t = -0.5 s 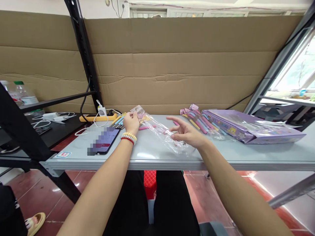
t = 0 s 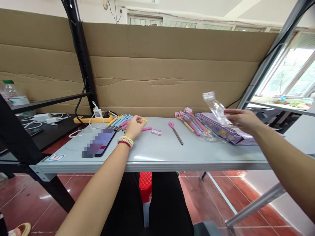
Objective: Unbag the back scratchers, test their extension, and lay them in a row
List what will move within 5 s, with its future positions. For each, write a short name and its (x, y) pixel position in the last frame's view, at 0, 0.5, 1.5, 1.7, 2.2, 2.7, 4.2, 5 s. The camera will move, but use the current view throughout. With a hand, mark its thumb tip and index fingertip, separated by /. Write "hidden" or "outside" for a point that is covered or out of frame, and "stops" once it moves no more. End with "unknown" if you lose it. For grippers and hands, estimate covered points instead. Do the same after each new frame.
pink back scratcher with metal shaft: (176, 133) (176, 133) (160, 119) (159, 120) (159, 118) (161, 118) (141, 126) (142, 125)
left hand: (145, 123)/(142, 120) (147, 128)/(147, 128) (152, 125)/(151, 130) (148, 126)/(148, 127) (146, 121)/(147, 126) (141, 129)/(141, 130) (137, 130)/(138, 130) (137, 129)/(137, 129)

